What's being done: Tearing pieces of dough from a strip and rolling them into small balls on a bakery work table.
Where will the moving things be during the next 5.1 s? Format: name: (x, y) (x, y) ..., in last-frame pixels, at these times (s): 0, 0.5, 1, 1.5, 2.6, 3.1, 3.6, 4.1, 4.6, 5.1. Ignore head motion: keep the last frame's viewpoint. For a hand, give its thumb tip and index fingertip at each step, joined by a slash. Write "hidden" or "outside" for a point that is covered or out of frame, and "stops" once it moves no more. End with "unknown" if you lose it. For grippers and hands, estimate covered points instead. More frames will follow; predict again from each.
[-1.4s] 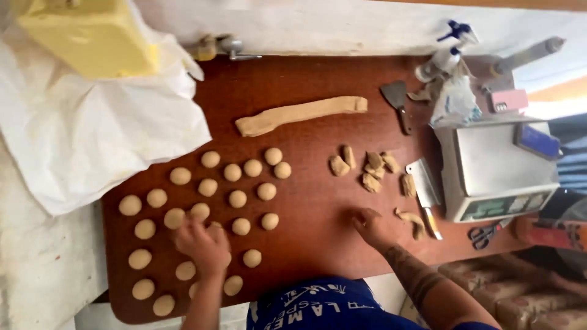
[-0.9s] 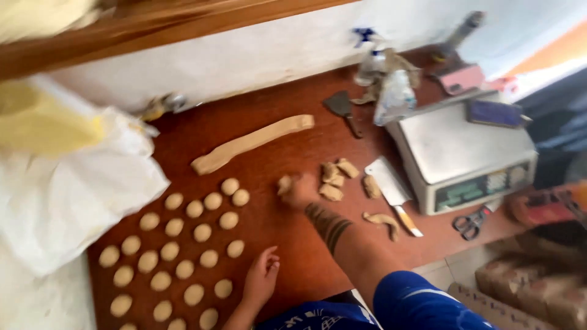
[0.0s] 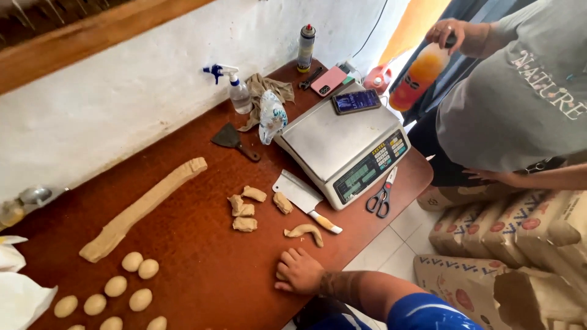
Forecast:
left hand: (219, 311)/(215, 314) (222, 324)/(215, 317) (207, 307)/(205, 314) (210, 300)/(204, 306) (213, 326)/(204, 328) (207, 309)/(201, 315) (222, 317)/(219, 324) (218, 329)/outside (214, 322)/(206, 325) (218, 326)/(213, 329)
right hand: (272, 284)/(282, 269) (263, 290)/(268, 278) (251, 280)/(257, 270) (243, 281)/(249, 267) (254, 291)/(256, 280) (237, 288)/(242, 273) (242, 294)/(241, 286) (251, 290)/(255, 283) (239, 285)/(242, 272) (248, 292)/(248, 282)

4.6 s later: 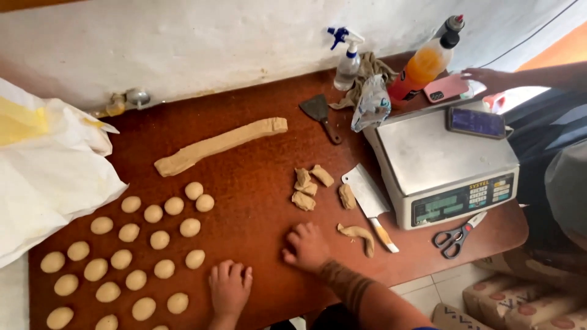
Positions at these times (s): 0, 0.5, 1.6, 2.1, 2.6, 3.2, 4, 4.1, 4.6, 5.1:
left hand: (249, 272)/(241, 272) (252, 278)/(247, 279) (247, 287)/(242, 288) (239, 270)/(232, 274) (240, 276)/(233, 278) (235, 272)/(229, 280) (236, 274)/(231, 276) (234, 279)/(228, 281) (238, 265)/(232, 268) (236, 277)/(230, 282)
right hand: (286, 252)/(292, 241) (291, 262)/(295, 252) (293, 263)/(296, 247) (291, 244)/(296, 233) (280, 261)/(285, 251) (284, 248)/(288, 237) (281, 260)/(286, 250) (293, 254)/(296, 240) (283, 248)/(289, 233) (287, 264)/(288, 248)

